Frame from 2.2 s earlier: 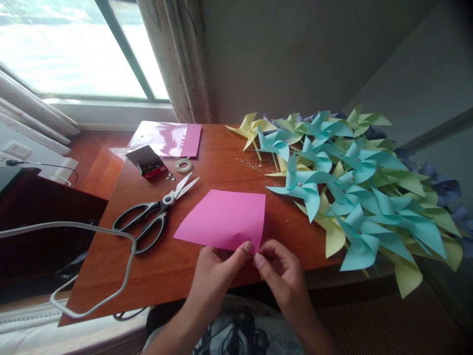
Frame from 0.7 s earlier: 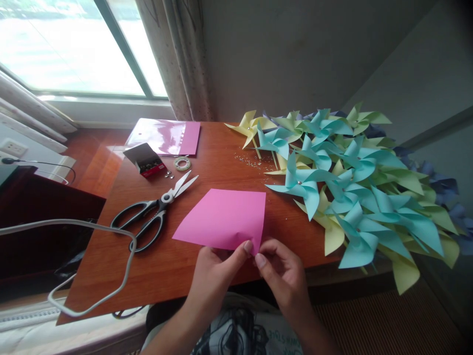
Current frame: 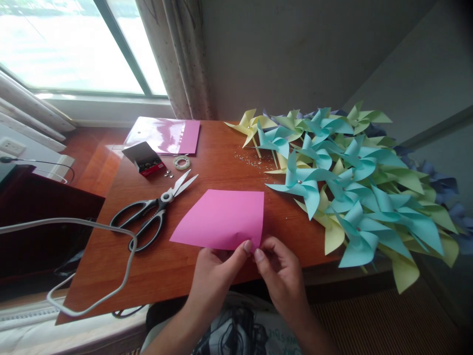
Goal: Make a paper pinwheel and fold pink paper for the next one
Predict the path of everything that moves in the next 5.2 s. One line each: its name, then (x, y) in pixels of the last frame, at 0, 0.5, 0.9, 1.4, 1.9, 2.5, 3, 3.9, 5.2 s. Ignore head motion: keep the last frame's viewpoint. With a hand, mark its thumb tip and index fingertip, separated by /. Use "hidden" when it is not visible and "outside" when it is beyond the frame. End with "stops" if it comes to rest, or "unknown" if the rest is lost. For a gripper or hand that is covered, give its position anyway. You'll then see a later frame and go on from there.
pink square paper sheet: (224, 219) (225, 218) (224, 219) (227, 218) (218, 204) (221, 205) (217, 206) stops
left hand: (253, 242)/(250, 245) (252, 241)/(249, 247) (251, 242)/(248, 247) (250, 240)/(248, 244) (239, 232)/(236, 230) (245, 237)/(242, 235) (246, 240)/(244, 243) (247, 239)/(245, 246) (245, 236)/(244, 241)

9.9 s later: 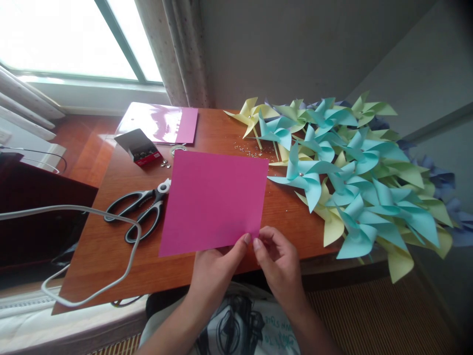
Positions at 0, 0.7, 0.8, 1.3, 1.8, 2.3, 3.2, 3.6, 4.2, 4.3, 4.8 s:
pink square paper sheet: (214, 201) (210, 201) (211, 201) (210, 213) (210, 203) (213, 204) (211, 208) (208, 206) (214, 214) (212, 214) (212, 207)
left hand: (247, 232)/(246, 236) (244, 230)/(242, 237) (245, 231)/(242, 237) (248, 239)/(246, 249) (244, 229)/(241, 233) (246, 231)/(243, 237) (242, 232)/(240, 236) (240, 230)/(235, 230) (242, 244)/(238, 246) (243, 245)/(239, 246) (243, 230)/(239, 232)

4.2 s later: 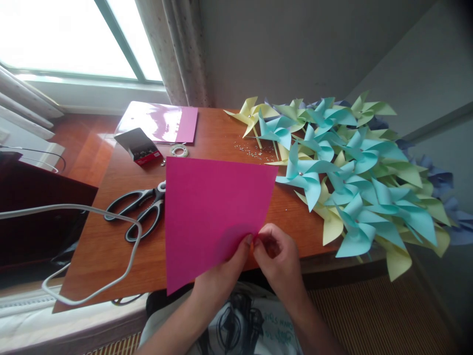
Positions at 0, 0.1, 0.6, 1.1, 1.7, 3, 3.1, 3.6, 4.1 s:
pink square paper sheet: (214, 213) (212, 213) (212, 206) (210, 207) (208, 211) (209, 207) (209, 207) (211, 196) (212, 194)
left hand: (242, 243)/(238, 245) (243, 244)/(239, 245) (242, 229)/(239, 231) (242, 230)/(237, 231) (242, 233)/(239, 236) (245, 230)/(243, 238) (245, 231)/(243, 239) (249, 232)/(248, 236) (245, 231)/(244, 233)
right hand: (253, 241)/(256, 247) (253, 240)/(256, 247) (255, 237)/(251, 245) (254, 236)/(251, 245) (254, 238)/(255, 246) (254, 235)/(253, 242) (254, 235)/(253, 243) (253, 234)/(251, 243) (249, 234)/(248, 240)

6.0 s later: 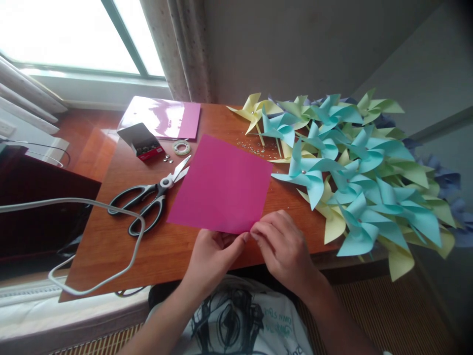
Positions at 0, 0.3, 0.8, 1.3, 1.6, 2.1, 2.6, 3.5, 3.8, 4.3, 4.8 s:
pink square paper sheet: (223, 187) (226, 201) (227, 202) (232, 204) (229, 204) (225, 205) (232, 203) (229, 203) (225, 201) stops
left hand: (256, 235)/(252, 230) (255, 233)/(251, 230) (254, 235)/(251, 230) (249, 241)/(248, 246) (245, 242)/(243, 249) (244, 243)/(241, 253) (245, 239)/(247, 246) (246, 238)/(246, 243) (243, 234)/(240, 242) (243, 235)/(241, 240) (232, 238)/(229, 248)
right hand: (258, 232)/(250, 236) (256, 232)/(257, 238) (252, 234)/(254, 238) (250, 238)/(249, 238) (247, 239)/(247, 241) (245, 240)/(244, 242) (246, 239)/(245, 243) (244, 237)/(244, 242) (252, 243)/(245, 242) (249, 239)/(240, 239) (247, 236)/(242, 241)

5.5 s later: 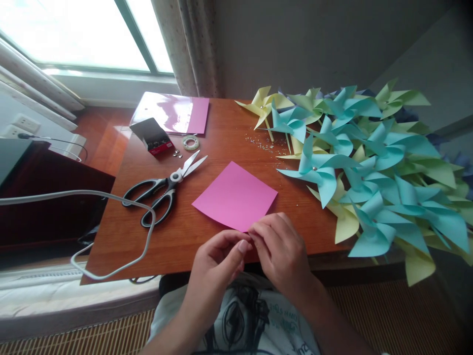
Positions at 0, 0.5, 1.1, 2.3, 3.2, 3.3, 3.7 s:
left hand: (249, 243)/(249, 242) (247, 230)/(244, 241) (251, 232)/(249, 240) (251, 237)/(248, 241) (251, 236)/(248, 241) (251, 237)/(248, 240) (255, 239)/(251, 239)

